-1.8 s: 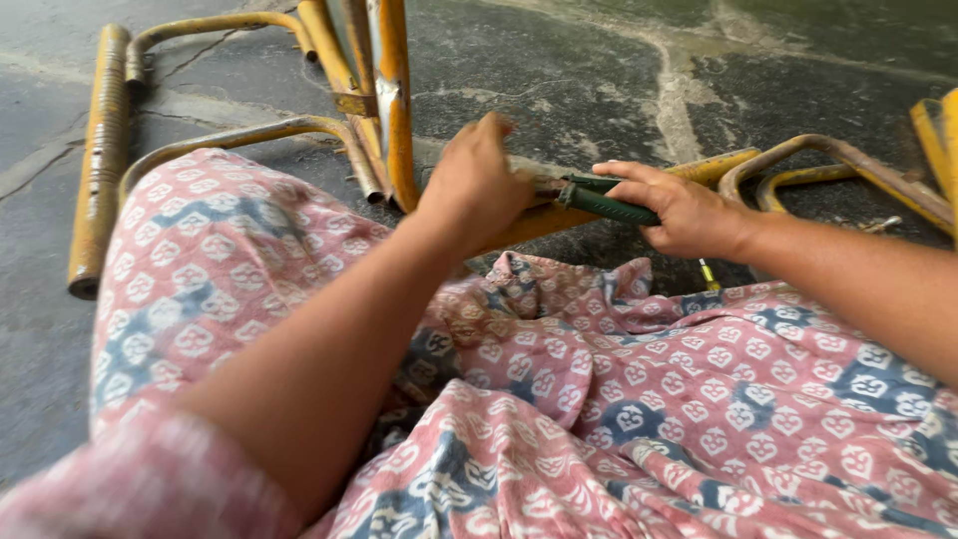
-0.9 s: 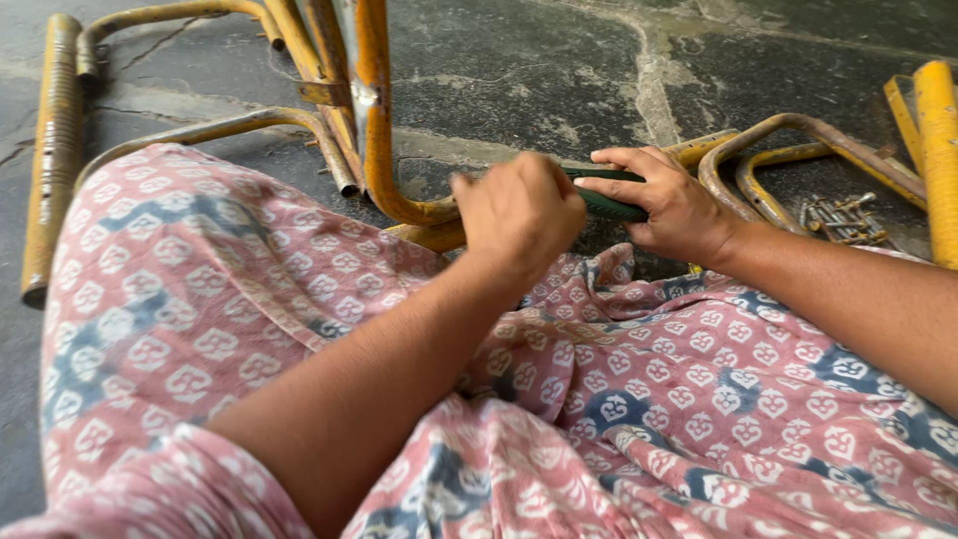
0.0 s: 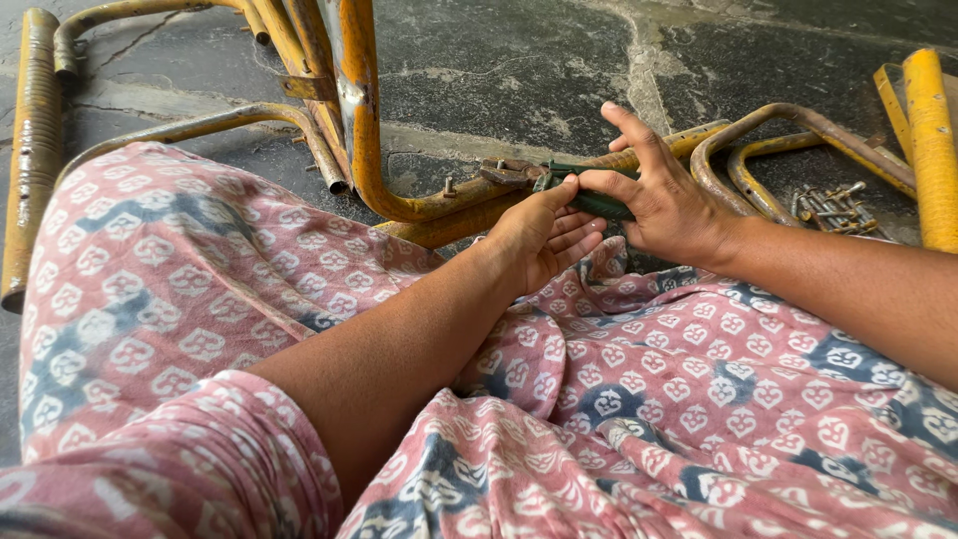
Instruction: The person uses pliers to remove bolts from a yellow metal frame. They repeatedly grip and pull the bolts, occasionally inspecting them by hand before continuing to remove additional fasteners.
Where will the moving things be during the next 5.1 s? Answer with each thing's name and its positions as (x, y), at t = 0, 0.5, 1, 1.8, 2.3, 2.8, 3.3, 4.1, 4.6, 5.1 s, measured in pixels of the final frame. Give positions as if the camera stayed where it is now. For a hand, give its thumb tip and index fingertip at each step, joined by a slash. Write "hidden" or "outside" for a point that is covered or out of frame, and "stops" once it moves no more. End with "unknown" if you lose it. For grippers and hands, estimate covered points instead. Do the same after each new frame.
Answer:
green-handled pliers: (576, 184) (572, 184) (563, 176) (556, 159) (560, 159) (564, 163) (556, 171) stops
yellow metal frame with bent tube and crossbar: (364, 153) (364, 153) (364, 153) (364, 153) (339, 119) (340, 135) (348, 155) (369, 161) stops
left hand: (567, 182)/(585, 202) (557, 182)/(584, 206) (556, 177)/(581, 195) (348, 32)/(311, 61) (384, 74)/(383, 112) (404, 114)/(395, 136) (412, 135)/(401, 168) (426, 217)/(382, 236) (597, 183)/(600, 196) (596, 183)/(603, 192)
right hand: (611, 217)/(581, 183) (591, 183)/(587, 185) (579, 172)/(583, 182) (600, 212)/(561, 156) (598, 220)/(565, 154) (581, 195)/(580, 156) (592, 225)/(565, 156) (581, 226)/(567, 151) (601, 221)/(570, 167) (599, 217)/(576, 164)

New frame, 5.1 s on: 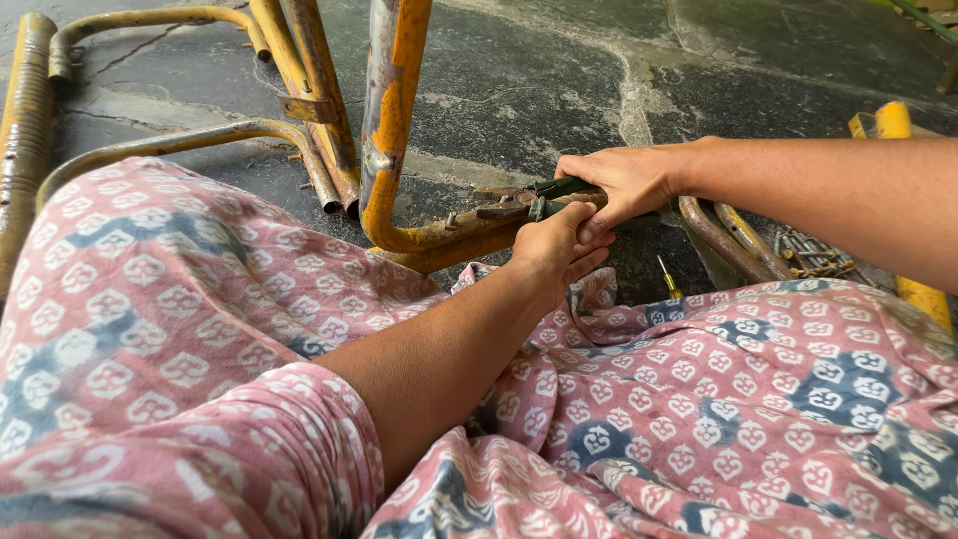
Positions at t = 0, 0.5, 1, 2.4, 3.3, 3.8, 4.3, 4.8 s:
green-handled pliers: (551, 198) (561, 205) (551, 206) (552, 216) (552, 217) (556, 198) (556, 200) (564, 237)
yellow metal frame with bent tube and crossbar: (380, 177) (380, 177) (384, 173) (375, 171) (379, 164) (372, 166) (373, 162) (373, 151)
left hand: (588, 208)/(594, 216) (455, 295)/(381, 323) (431, 164)/(403, 192) (424, 151)/(400, 187) (433, 156)/(407, 189) (428, 152)/(404, 186) (429, 150)/(403, 185) (422, 137)/(404, 169)
right hand: (590, 241)/(569, 189) (586, 257)/(582, 195) (589, 257)/(565, 190) (590, 263)/(582, 214) (585, 269)/(563, 194) (599, 230)/(550, 175) (609, 242)/(556, 183) (575, 290)/(589, 227)

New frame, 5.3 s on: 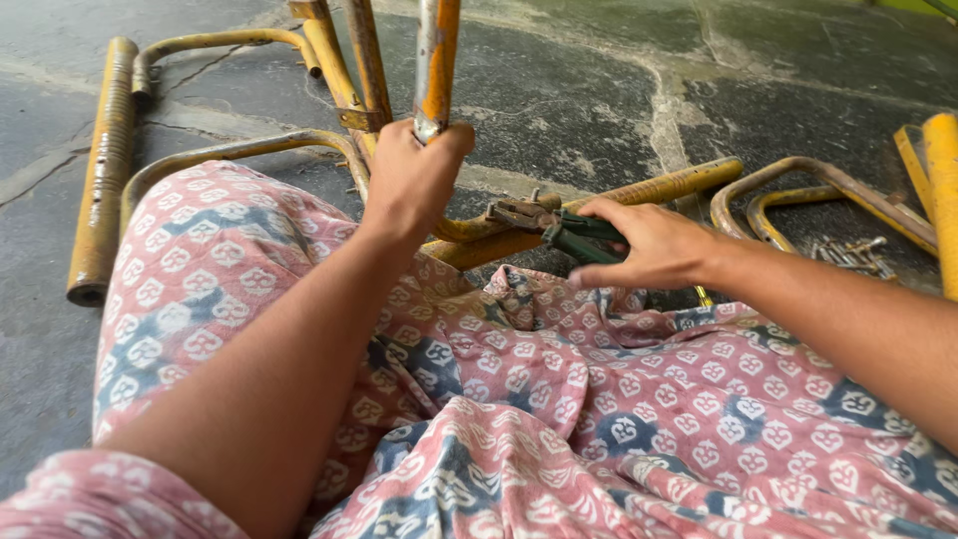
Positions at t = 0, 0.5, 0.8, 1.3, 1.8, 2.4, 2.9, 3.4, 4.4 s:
green-handled pliers: (570, 231) (568, 245) (568, 236) (558, 222) (560, 231) (554, 216) stops
yellow metal frame with bent tube and crossbar: (430, 150) (433, 167) (431, 164) (427, 166) (424, 169) (434, 166) (431, 164) stops
left hand: (460, 138)/(445, 164) (455, 190)/(445, 167) (456, 187)/(448, 166) (454, 180)/(454, 170) (443, 173)/(439, 179) (456, 179)/(452, 173) stops
right hand: (579, 277)/(586, 226) (595, 267)/(611, 233) (583, 272)/(586, 231) (604, 272)/(582, 222) (597, 278)/(576, 234) (596, 252)/(580, 204) (598, 263)/(576, 199) (594, 228)/(575, 212) (600, 265)/(581, 226)

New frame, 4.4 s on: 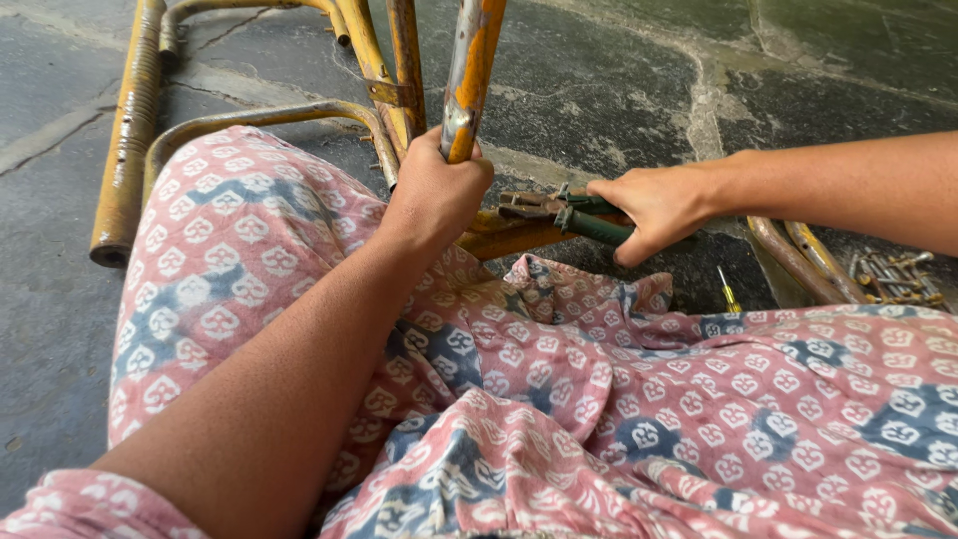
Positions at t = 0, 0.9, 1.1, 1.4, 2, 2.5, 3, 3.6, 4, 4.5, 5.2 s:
green-handled pliers: (581, 214) (575, 238) (574, 244) (570, 257) (575, 251) (598, 242) (635, 272) (650, 242) (652, 236) (599, 233) (591, 226)
yellow metal frame with bent tube and crossbar: (457, 150) (452, 160) (455, 163) (465, 167) (490, 150) (538, 144) (603, 166) (550, 129) (469, 110) (449, 139) (444, 151)
left hand: (479, 165)/(473, 161) (466, 167)/(462, 164) (467, 168)/(463, 167) (471, 171)/(469, 165) (492, 157)/(492, 145) (547, 148)/(537, 139) (603, 171)/(590, 160) (555, 151)/(556, 134) (488, 126)/(488, 124) (475, 154)/(470, 155) (460, 182)/(454, 166)
right hand: (626, 263)/(608, 221) (602, 289)/(608, 258) (593, 297)/(607, 267) (573, 315)/(605, 295) (563, 300)/(594, 301) (577, 287)/(627, 290) (594, 283)/(635, 318) (648, 289)/(674, 264) (648, 298)/(664, 244) (630, 285)/(612, 226) (614, 235)/(596, 225)

